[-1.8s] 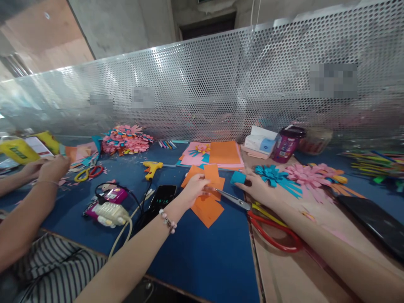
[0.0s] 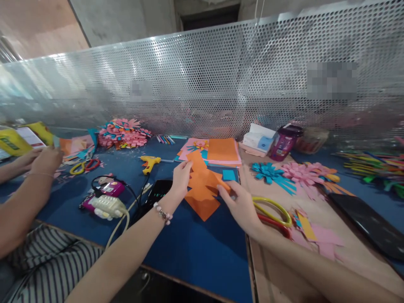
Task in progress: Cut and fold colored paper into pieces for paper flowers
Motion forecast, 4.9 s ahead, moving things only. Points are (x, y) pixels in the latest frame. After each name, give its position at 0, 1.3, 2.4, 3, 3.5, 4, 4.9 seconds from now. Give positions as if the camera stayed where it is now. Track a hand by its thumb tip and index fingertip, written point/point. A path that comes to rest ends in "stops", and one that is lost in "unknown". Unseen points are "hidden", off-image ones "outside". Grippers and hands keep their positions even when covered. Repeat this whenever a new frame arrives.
small blue paper piece: (229, 175) (226, 174) (216, 155) (202, 158) stops
small orange paper square: (196, 162) (196, 166) (182, 159) (183, 161) (212, 172) (232, 177) (228, 178)
left hand: (193, 163)/(194, 168) (197, 169)/(195, 170) (184, 165)/(183, 166) (184, 164)/(184, 167) (209, 171)/(212, 176) (214, 206)/(197, 187) (215, 209)/(200, 182)
right hand: (221, 187)/(219, 190) (230, 175)/(232, 175) (215, 156)/(219, 159) (205, 158)/(204, 158) (217, 168)/(218, 168) (238, 176)/(237, 174) (207, 162)/(204, 162)

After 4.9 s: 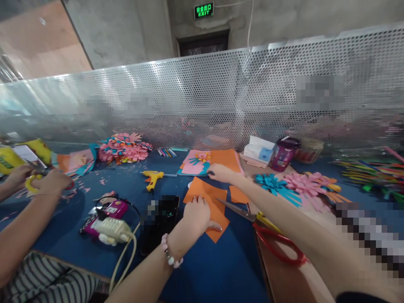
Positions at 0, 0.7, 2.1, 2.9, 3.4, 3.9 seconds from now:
small blue paper piece: (206, 168) (207, 166) (207, 165) (208, 160) (208, 157) (203, 173)
right hand: (211, 176)/(208, 175) (214, 164)/(212, 163) (226, 162)/(227, 161) (208, 166)/(207, 162) (213, 156)/(211, 156) (211, 174)/(210, 168)

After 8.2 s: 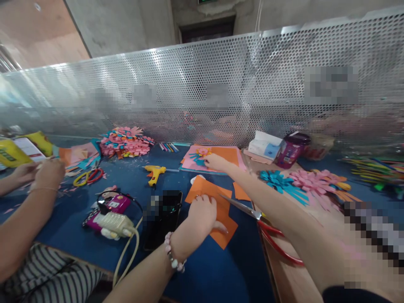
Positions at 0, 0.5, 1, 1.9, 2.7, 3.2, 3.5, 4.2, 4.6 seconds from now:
large notched orange paper sheet: (215, 205) (215, 205) (215, 205) (215, 205) (215, 205) (214, 213) (215, 213) (214, 206) (210, 198)
small pink paper square: hidden hidden hidden (232, 176) (243, 191) stops
left hand: (233, 232)/(212, 203) (233, 233)/(212, 204) (234, 231)/(212, 203) (231, 230)/(212, 204) (227, 232)/(213, 203) (213, 200)/(208, 194) (212, 201)/(210, 196) (208, 188)/(196, 177) (205, 189)/(205, 175)
right hand: (205, 163)/(201, 162) (198, 167)/(199, 161) (208, 168)/(207, 168) (232, 169)/(233, 169) (248, 180)/(249, 184) (224, 236)/(219, 216) (222, 238)/(218, 217) (232, 214)/(220, 190) (212, 194)/(214, 171)

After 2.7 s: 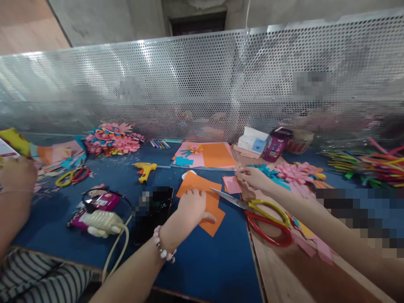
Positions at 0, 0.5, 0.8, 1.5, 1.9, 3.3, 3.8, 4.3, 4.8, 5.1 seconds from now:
large notched orange paper sheet: (205, 199) (204, 205) (204, 205) (202, 198) (198, 190) (218, 154) stops
larger pink paper sheet: hidden hidden hidden hidden hidden hidden (203, 154) (199, 160) (196, 160) (201, 142)
left hand: (216, 222)/(203, 196) (203, 194)/(199, 188) (202, 194)/(200, 190) (198, 182)/(186, 173) (195, 183)/(195, 169) (178, 162)/(173, 151) (179, 162)/(175, 153) (179, 165)/(177, 156) (179, 163)/(176, 155) (188, 163)/(188, 160)
right hand: (236, 173)/(237, 177) (212, 226)/(209, 208) (211, 228)/(207, 209) (221, 206)/(210, 184) (202, 187)/(204, 166) (199, 165)/(200, 166) (207, 153)/(209, 154) (212, 165)/(213, 164) (198, 161)/(199, 163) (213, 143)/(209, 146)

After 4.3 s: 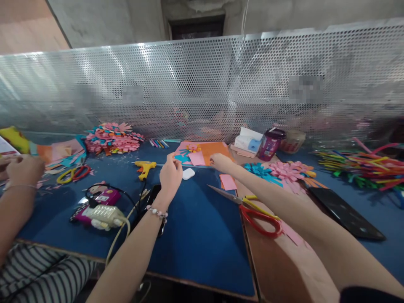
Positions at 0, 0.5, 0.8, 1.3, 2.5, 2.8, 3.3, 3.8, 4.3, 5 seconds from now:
larger pink paper sheet: (197, 158) (194, 158) (199, 141) (216, 174) (224, 180) (222, 174) (224, 174) (222, 183) (222, 186) (222, 188)
left hand: (178, 162)/(176, 154) (178, 160)/(175, 153) (186, 160)/(187, 158) (213, 178)/(213, 167) (216, 178)/(213, 178) (214, 175)/(214, 177) (216, 178)/(213, 169) (215, 180)/(215, 168) (214, 181)/(216, 172) (214, 181)/(217, 173)
right hand: (209, 163)/(210, 162) (196, 159)/(197, 161) (211, 142)/(206, 145) (223, 180)/(223, 179) (234, 179)/(231, 176) (232, 181)/(230, 180) (230, 183)/(224, 182) (233, 182)/(233, 171) (233, 183)/(231, 175) (234, 183)/(231, 177)

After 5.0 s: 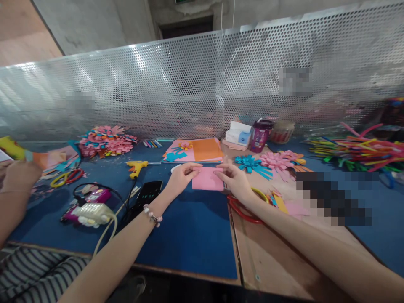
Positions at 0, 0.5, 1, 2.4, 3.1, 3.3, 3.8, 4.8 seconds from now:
larger pink paper sheet: (208, 178) (207, 178) (207, 178) (200, 200) (197, 201) (195, 203) (199, 200) (199, 202)
left hand: (200, 172)/(203, 165) (199, 172)/(202, 167) (200, 173)/(201, 167) (194, 193)/(194, 192) (196, 193)/(199, 195) (197, 196)/(199, 195) (196, 200)/(201, 195) (198, 205)/(199, 195)
right hand: (218, 172)/(217, 168) (218, 172)/(217, 169) (218, 173)/(217, 168) (209, 192)/(209, 192) (206, 197)/(198, 199) (207, 206)/(199, 207) (202, 219)/(199, 218) (222, 218)/(215, 213)

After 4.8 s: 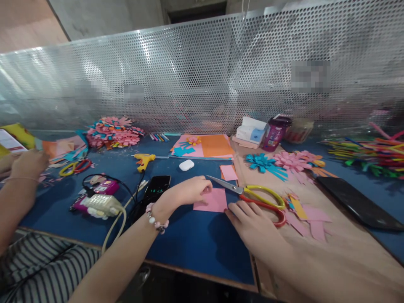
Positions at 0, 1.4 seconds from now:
left hand: (209, 203)/(211, 194) (218, 209)/(217, 189)
right hand: (236, 219)/(228, 213) (241, 210)/(231, 206)

